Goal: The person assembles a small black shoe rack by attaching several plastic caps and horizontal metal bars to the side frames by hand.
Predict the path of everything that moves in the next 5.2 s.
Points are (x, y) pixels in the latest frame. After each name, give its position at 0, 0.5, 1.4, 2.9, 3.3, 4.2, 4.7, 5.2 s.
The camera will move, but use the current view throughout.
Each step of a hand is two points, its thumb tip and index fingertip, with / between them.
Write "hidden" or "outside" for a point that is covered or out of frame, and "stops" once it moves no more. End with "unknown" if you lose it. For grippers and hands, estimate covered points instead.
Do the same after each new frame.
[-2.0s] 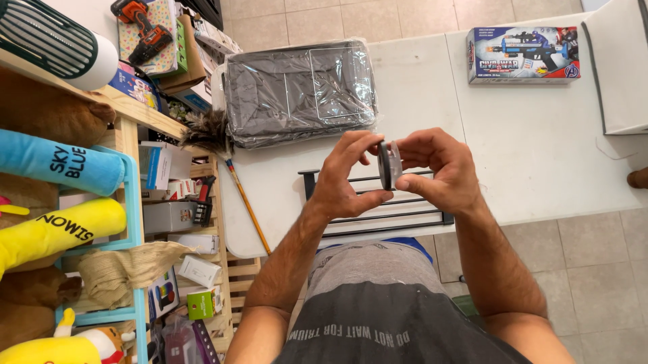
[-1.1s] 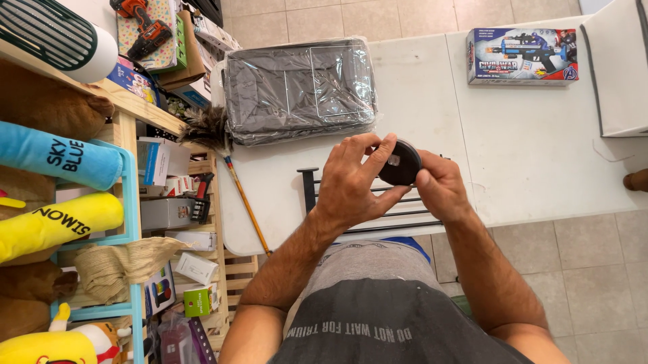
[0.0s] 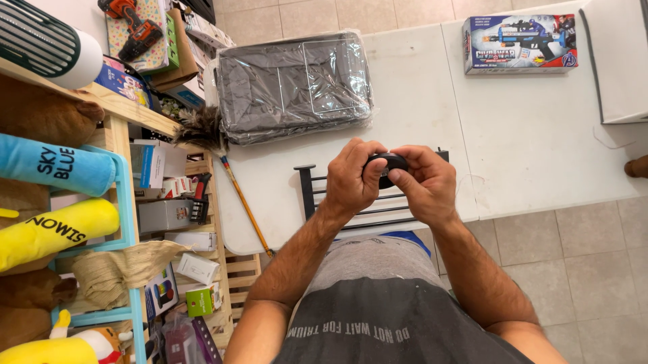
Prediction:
black metal bar rack: (381, 198) (381, 198) (400, 183) (483, 185) (487, 189) (495, 189) (508, 186) (512, 187)
round black plastic cap: (388, 167) (389, 172) (477, 192) (510, 137) (522, 137) (524, 135) (540, 138) (548, 135)
left hand: (383, 161)/(386, 148) (389, 154)/(390, 149) (441, 175)/(432, 169) (519, 155)/(500, 174) (527, 157)/(507, 176) (533, 157)/(511, 177) (547, 158)/(520, 177) (555, 161)/(524, 177)
right hand: (393, 170)/(397, 150) (399, 157)/(405, 147) (484, 191)/(483, 186) (520, 142)/(516, 135) (532, 141)/(530, 135) (535, 139)/(533, 132) (552, 142)/(551, 135) (560, 140)/(559, 135)

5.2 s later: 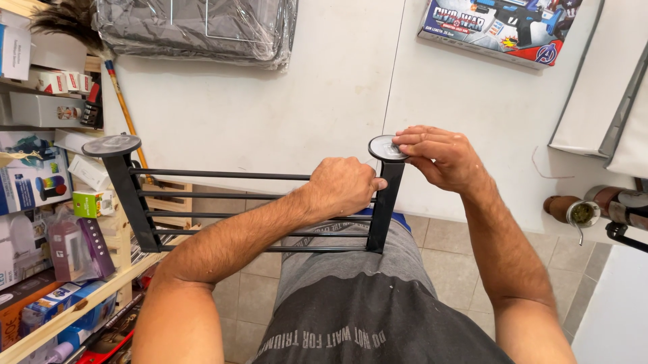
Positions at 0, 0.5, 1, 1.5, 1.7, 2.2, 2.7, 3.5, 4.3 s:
black metal bar rack: (253, 204) (253, 203) (256, 201) (300, 182) (299, 190) (272, 197) (296, 244) (306, 197) (294, 201)
round black plastic cap: (389, 148) (390, 154) (396, 131) (382, 140) (391, 144) (418, 165) (381, 188) (419, 248) (413, 235)
left hand: (384, 181)/(361, 186) (381, 175)/(359, 184) (381, 173)/(358, 186) (393, 202)/(366, 195) (402, 212)/(367, 203) (417, 211)/(369, 210) (377, 228)/(339, 222) (402, 289)/(363, 252) (393, 273)/(356, 249)
right hand: (399, 158)/(400, 152) (401, 163)/(401, 156) (407, 140)/(409, 133) (399, 145)/(401, 143) (410, 153)/(412, 149) (428, 183)/(440, 173) (405, 220)/(398, 191) (445, 295)/(427, 245) (446, 275)/(423, 232)

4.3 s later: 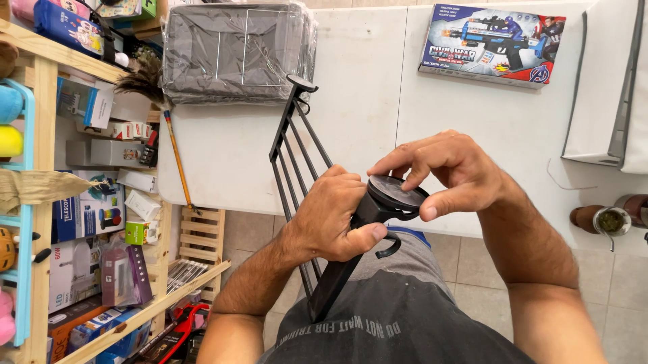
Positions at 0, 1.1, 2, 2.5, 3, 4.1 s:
black metal bar rack: (304, 177) (293, 171) (308, 163) (309, 163) (286, 180) (284, 180)
round black plastic cap: (398, 192) (395, 182) (419, 175) (421, 182) (399, 198) (398, 190)
left hand: (388, 232)/(358, 221) (377, 250)/(360, 223) (378, 261)/(358, 234) (378, 252)/(359, 229) (382, 233)/(350, 216) (384, 230)/(354, 214)
right hand: (425, 218)/(408, 193) (432, 203)/(393, 166) (453, 202)/(419, 162) (458, 210)/(420, 167) (425, 228)/(391, 189) (433, 209)/(394, 187)

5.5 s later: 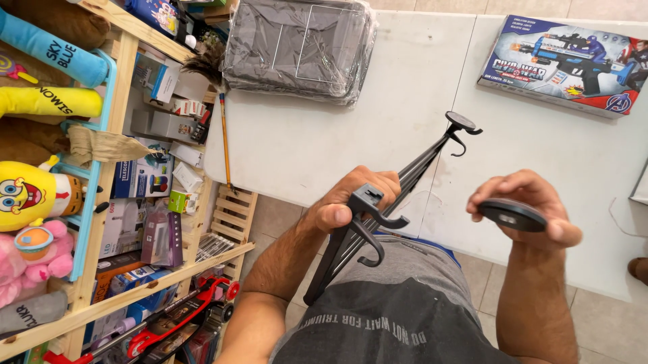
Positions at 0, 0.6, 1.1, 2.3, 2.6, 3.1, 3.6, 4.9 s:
black metal bar rack: (390, 207) (397, 206) (343, 201) (249, 145) (250, 136) (253, 141) (244, 173) (243, 107)
round black plastic cap: (511, 214) (434, 223) (362, 217) (250, 169) (254, 175) (220, 149) (195, 150) (234, 152)
left hand: (350, 213)/(358, 214) (296, 137)/(325, 161) (270, 123)/(296, 136) (247, 182)/(257, 163) (245, 178)/(260, 163) (233, 167)/(246, 142) (223, 168)/(243, 142) (237, 156)/(242, 124)
right hand: (545, 227)/(502, 192) (424, 239)/(428, 202) (357, 231)/(357, 201) (239, 194)/(267, 151) (235, 204)/(273, 151) (191, 188)/(244, 146) (192, 194)/(208, 146) (187, 103)/(253, 125)

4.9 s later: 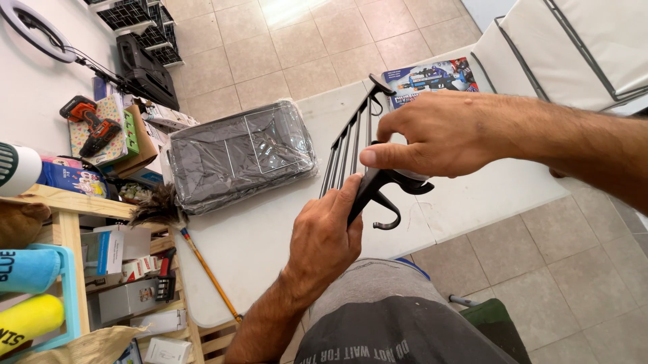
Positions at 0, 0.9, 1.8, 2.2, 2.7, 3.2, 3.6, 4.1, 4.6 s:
black metal bar rack: (346, 162) (363, 173) (356, 168) (344, 157) (338, 152) (323, 141) (317, 132) (338, 139) (368, 162)
round black plastic cap: (407, 176) (402, 166) (426, 193) (424, 184) (413, 168) (415, 168) (422, 168) (413, 157) (424, 190)
left hand: (355, 210)/(355, 175) (361, 213)/(366, 181) (361, 231)/(373, 193) (357, 218)/(371, 188) (349, 212)/(366, 178) (347, 205)/(366, 178) (352, 198)/(370, 173) (353, 196)/(370, 170) (359, 219)/(377, 190)
right hand: (360, 152)/(391, 157) (388, 186)/(387, 165) (452, 229)/(408, 180) (437, 225)/(410, 166) (418, 201)/(399, 157) (415, 201)/(402, 155) (416, 193)/(416, 152) (406, 180)/(410, 156) (423, 223)/(409, 167)

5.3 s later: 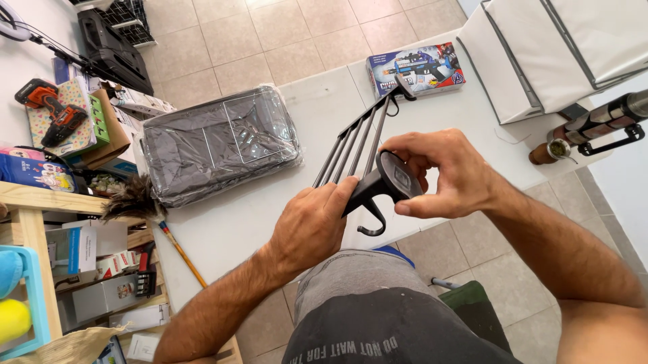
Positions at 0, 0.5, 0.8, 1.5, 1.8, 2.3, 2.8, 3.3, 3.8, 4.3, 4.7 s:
black metal bar rack: (354, 154) (349, 155) (363, 162) (416, 116) (431, 110) (349, 175) (327, 182) (327, 173) stops
round black plastic cap: (399, 177) (412, 193) (410, 197) (465, 105) (570, 69) (415, 113) (381, 104) (389, 88) stops
left hand: (341, 204)/(357, 177) (344, 212)/(361, 188) (342, 219)/(362, 192) (433, 202)/(424, 144) (437, 202)/(441, 146) (255, 204)/(263, 203) (232, 228)/(235, 217) (225, 221)/(226, 208) stops
right hand: (397, 209)/(383, 151) (418, 237)/(384, 162) (427, 242)/(382, 166) (396, 231)/(416, 182) (482, 190)/(489, 173) (443, 175)/(434, 170) (416, 166)/(410, 162) (423, 160)/(416, 153) stops

